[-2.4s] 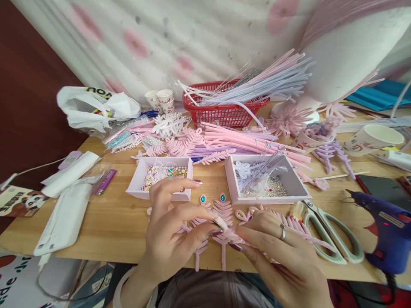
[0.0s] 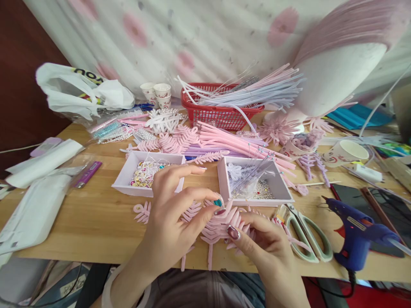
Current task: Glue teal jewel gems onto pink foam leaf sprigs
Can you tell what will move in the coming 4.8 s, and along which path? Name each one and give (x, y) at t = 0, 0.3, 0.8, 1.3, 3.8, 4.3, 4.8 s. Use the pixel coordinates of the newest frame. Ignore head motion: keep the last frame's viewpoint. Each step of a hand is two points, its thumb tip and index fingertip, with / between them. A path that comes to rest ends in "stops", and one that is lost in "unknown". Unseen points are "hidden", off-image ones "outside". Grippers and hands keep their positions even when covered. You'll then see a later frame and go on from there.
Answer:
pink leaf sprig: (230, 224) (228, 224) (226, 221) (240, 214) hidden (200, 191) (200, 191)
teal jewel gem: (218, 203) (217, 202) (215, 201) (223, 187) hidden hidden hidden
pink leaf sprig: hidden hidden hidden hidden (224, 205) (210, 214) (203, 211)
blue hot glue gun: (356, 228) (356, 228) (356, 228) (356, 228) (356, 228) (336, 234) (305, 244)
left hand: (210, 197)/(216, 199) (210, 198)/(214, 199) (200, 195)/(209, 191) (132, 192)/(135, 194) (231, 199)/(221, 206) (221, 213)/(218, 221) (210, 210)/(213, 209)
right hand: (229, 231)/(227, 226) (228, 230)/(226, 227) (224, 223)/(218, 221) (239, 220)/(230, 201) unknown

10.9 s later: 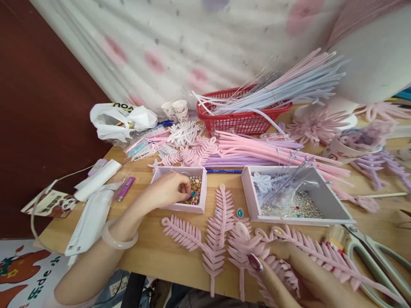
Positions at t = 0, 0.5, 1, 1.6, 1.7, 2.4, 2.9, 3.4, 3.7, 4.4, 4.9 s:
pink leaf sprig: hidden hidden (261, 252) (275, 256) (276, 258) (272, 265) (266, 265) (262, 265) (263, 267) (259, 265) (267, 258)
teal jewel gem: hidden hidden (180, 188) (250, 257) (252, 254) (247, 253) (242, 252) (240, 253) (241, 254) (236, 251) (243, 233)
left hand: (185, 196)/(187, 198) (187, 188)/(191, 190) (179, 193)/(181, 190) (232, 252)/(241, 261) (235, 249)/(244, 261) (231, 236)/(227, 242) (228, 241)/(220, 241) (227, 244)/(233, 238) (228, 246)/(235, 243) (225, 239)/(233, 245) (234, 229)/(241, 220)

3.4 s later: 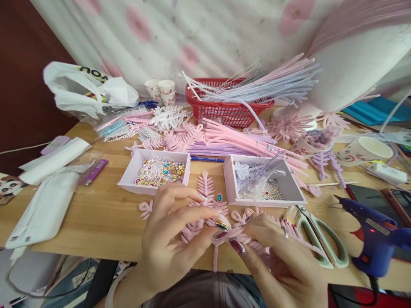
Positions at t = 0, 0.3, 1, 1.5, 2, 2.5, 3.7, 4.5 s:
pink leaf sprig: (239, 236) (240, 237) (236, 236) (243, 231) (244, 232) (244, 240) (244, 242) (230, 240)
teal jewel gem: (222, 227) (222, 228) (218, 226) (224, 211) (224, 218) hidden (229, 215) hidden
left hand: (210, 220)/(216, 214) (210, 222)/(217, 219) (208, 216)/(215, 220) (216, 208)/(223, 199) (223, 218)/(223, 218) (220, 225)/(215, 226) (207, 217)/(213, 212) (120, 208)/(123, 209)
right hand: (238, 240)/(234, 241) (239, 241)/(234, 243) (238, 239)/(231, 238) (236, 230)/(234, 226) (239, 236)/(233, 233) (244, 235)/(237, 239) (235, 235)/(238, 233) (229, 236)/(234, 249)

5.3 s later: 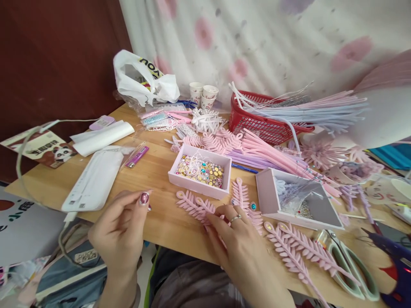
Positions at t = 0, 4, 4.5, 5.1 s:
pink leaf sprig: (215, 217) (224, 211) stops
blue hot glue gun: (398, 269) hidden hidden (307, 292)
left hand: (146, 194)/(148, 196) (284, 231)/(269, 229) (286, 232)/(281, 230) (283, 233)/(281, 238)

